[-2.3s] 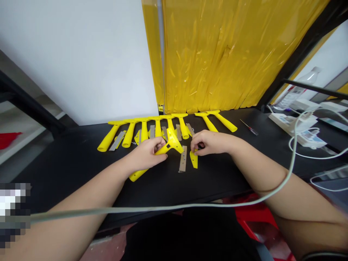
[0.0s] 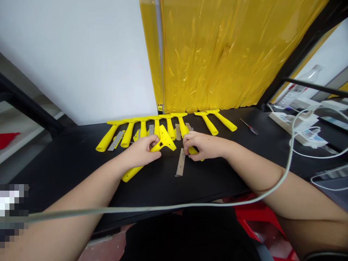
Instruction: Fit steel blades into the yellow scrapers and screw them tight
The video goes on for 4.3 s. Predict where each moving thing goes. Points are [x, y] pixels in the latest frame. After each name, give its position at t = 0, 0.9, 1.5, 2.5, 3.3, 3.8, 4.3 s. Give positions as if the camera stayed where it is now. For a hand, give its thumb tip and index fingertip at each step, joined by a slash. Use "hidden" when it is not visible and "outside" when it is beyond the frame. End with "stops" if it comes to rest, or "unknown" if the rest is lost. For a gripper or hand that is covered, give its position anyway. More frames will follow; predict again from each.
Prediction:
yellow scraper handle: [149, 154] [149, 152] [154, 154] stops
steel blade: [181, 162] [175, 158] [182, 136] [179, 136] [180, 140] [182, 144] [180, 145]
left hand: [158, 153]/[155, 148] [158, 152]/[154, 147] [164, 154]/[164, 144] [166, 156]/[166, 146] [167, 156]/[170, 146] [165, 154]/[179, 141] [165, 155]/[178, 146]
right hand: [191, 157]/[188, 158] [182, 152]/[183, 155] [183, 142]/[185, 138] [183, 144]/[188, 137] [179, 148]/[182, 141] [178, 151]/[182, 145] [194, 148]/[191, 147]

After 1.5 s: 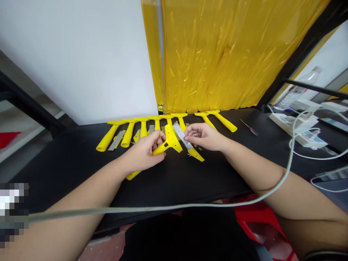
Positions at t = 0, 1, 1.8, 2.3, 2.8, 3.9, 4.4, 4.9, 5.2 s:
steel blade: [183, 136] [180, 136] [180, 140] [182, 144] [180, 145] [179, 150] stops
yellow clamp plate: [195, 154] [195, 154] [195, 154] [195, 154] [195, 154] [191, 145] [199, 142] [190, 141] [184, 149]
left hand: [164, 154]/[164, 144] [166, 156]/[166, 146] [167, 156]/[170, 146] [166, 154]/[179, 141] [165, 155]/[178, 146] [163, 157]/[177, 148] stops
right hand: [183, 142]/[185, 138] [184, 144]/[189, 137] [179, 148]/[182, 141] [179, 151]/[183, 146] [194, 149]/[191, 147] [194, 148]/[187, 146] [195, 140]/[194, 137] [189, 141]/[192, 132] [182, 146]/[184, 137]

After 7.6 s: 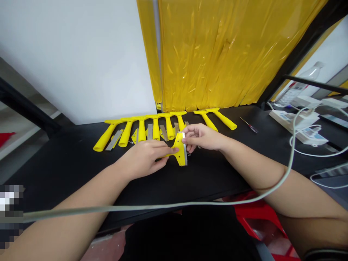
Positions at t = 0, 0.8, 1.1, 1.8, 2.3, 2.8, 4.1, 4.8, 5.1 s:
steel blade: [185, 149] [185, 151] [186, 153] [188, 154] [188, 153] [186, 149] [183, 137] [185, 139] [182, 136]
yellow clamp plate: [180, 149] [180, 151] [181, 153] [183, 154] [183, 153] [182, 150] [179, 138] [181, 141] [177, 138]
left hand: [167, 156]/[177, 153] [168, 157]/[178, 153] [169, 158]/[179, 155] [170, 158]/[181, 156] [169, 158]/[181, 155] [168, 157]/[179, 154] [169, 150]/[178, 142] [169, 153]/[181, 150] [166, 150]/[177, 145]
right hand: [181, 143]/[182, 140] [201, 148]/[198, 150] [191, 146]/[190, 145] [182, 149]/[183, 140] [184, 143]/[181, 133] [201, 151]/[197, 151] [180, 150]/[185, 136] [181, 148]/[178, 138] [188, 147]/[187, 145]

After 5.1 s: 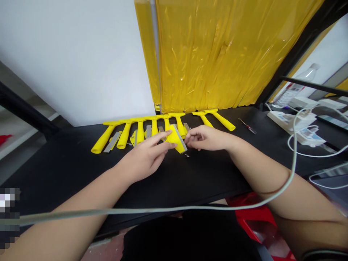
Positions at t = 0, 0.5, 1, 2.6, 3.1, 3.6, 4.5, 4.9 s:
yellow scraper handle: [155, 153] [152, 156] [149, 158] [149, 158] [148, 156] [149, 155] stops
steel blade: [181, 138] [173, 126] [172, 129] [171, 128] [169, 127] [163, 122] stops
yellow clamp plate: [176, 139] [171, 132] [170, 133] [169, 133] [167, 131] [162, 127] stops
small red-handled screwdriver: [247, 126] [247, 126] [247, 126] [247, 126] [225, 128] [192, 131] [188, 132] [187, 132]
tiny silver screw: [186, 154] [186, 152] [186, 142] [165, 130] [163, 128] [159, 126] hidden hidden
left hand: [165, 152]/[176, 147] [165, 143]/[161, 137] [162, 140]/[160, 134] [162, 140]/[159, 133] [161, 139]/[158, 132] [159, 137]/[155, 130] [161, 137]/[155, 131] [162, 139]/[155, 133]
right hand: [186, 148]/[185, 147] [191, 153]/[188, 155] [192, 151]/[193, 152] [241, 113]/[243, 113] unknown

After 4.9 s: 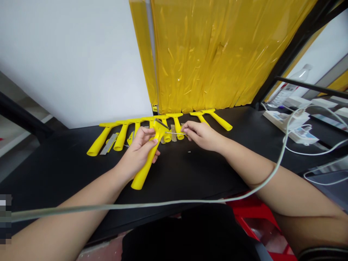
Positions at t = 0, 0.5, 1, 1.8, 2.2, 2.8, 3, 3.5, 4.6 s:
yellow scraper handle: [149, 156] [149, 156] [148, 156] [148, 155] [148, 155] [148, 155] [148, 155] [149, 156] [151, 163]
steel blade: [162, 124] [161, 123] [161, 123] [160, 121] [160, 121] [159, 120] [159, 120] [163, 123] [174, 134]
yellow clamp plate: [161, 129] [160, 128] [160, 128] [160, 126] [160, 126] [159, 125] [158, 125] [161, 129] [174, 140]
tiny silver screw: [189, 152] [189, 152] [189, 152] [189, 152] [189, 152] [189, 152] [189, 152] [189, 152] [179, 138]
left hand: [160, 140]/[152, 135] [159, 140]/[152, 135] [160, 141]/[153, 135] [158, 139]/[151, 133] [158, 139]/[151, 133] [157, 138]/[150, 133] [157, 139]/[151, 133] [159, 140]/[153, 134] [167, 147]/[168, 138]
right hand: [184, 133]/[184, 134] [184, 130]/[187, 137] [184, 129]/[188, 138] [185, 130]/[190, 133] [185, 133]/[189, 131] [182, 135]/[188, 138] [181, 134]/[188, 141] [186, 139]/[187, 145] [178, 142]/[178, 138]

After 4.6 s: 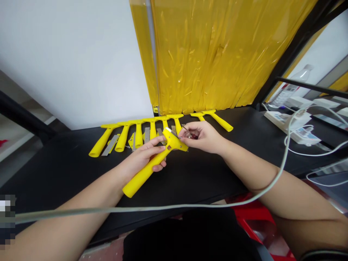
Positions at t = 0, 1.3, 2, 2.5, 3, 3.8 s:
yellow scraper handle: [152, 165] [151, 163] [150, 160] [150, 158] stops
steel blade: [175, 136] [174, 134] [163, 126] stops
yellow clamp plate: [175, 141] [173, 139] [162, 131] stops
small red-handled screwdriver: [191, 133] [188, 122] [183, 133] stops
left hand: [167, 148]/[169, 139] [167, 146]/[165, 138] [162, 140]/[156, 133] [159, 141]/[157, 134] [158, 141]/[157, 132] [159, 142]/[156, 135]
right hand: [179, 143]/[179, 139] [187, 131]/[184, 129] [187, 139]/[190, 134] [184, 128]/[187, 139] [181, 131]/[185, 137] [182, 128]/[187, 139]

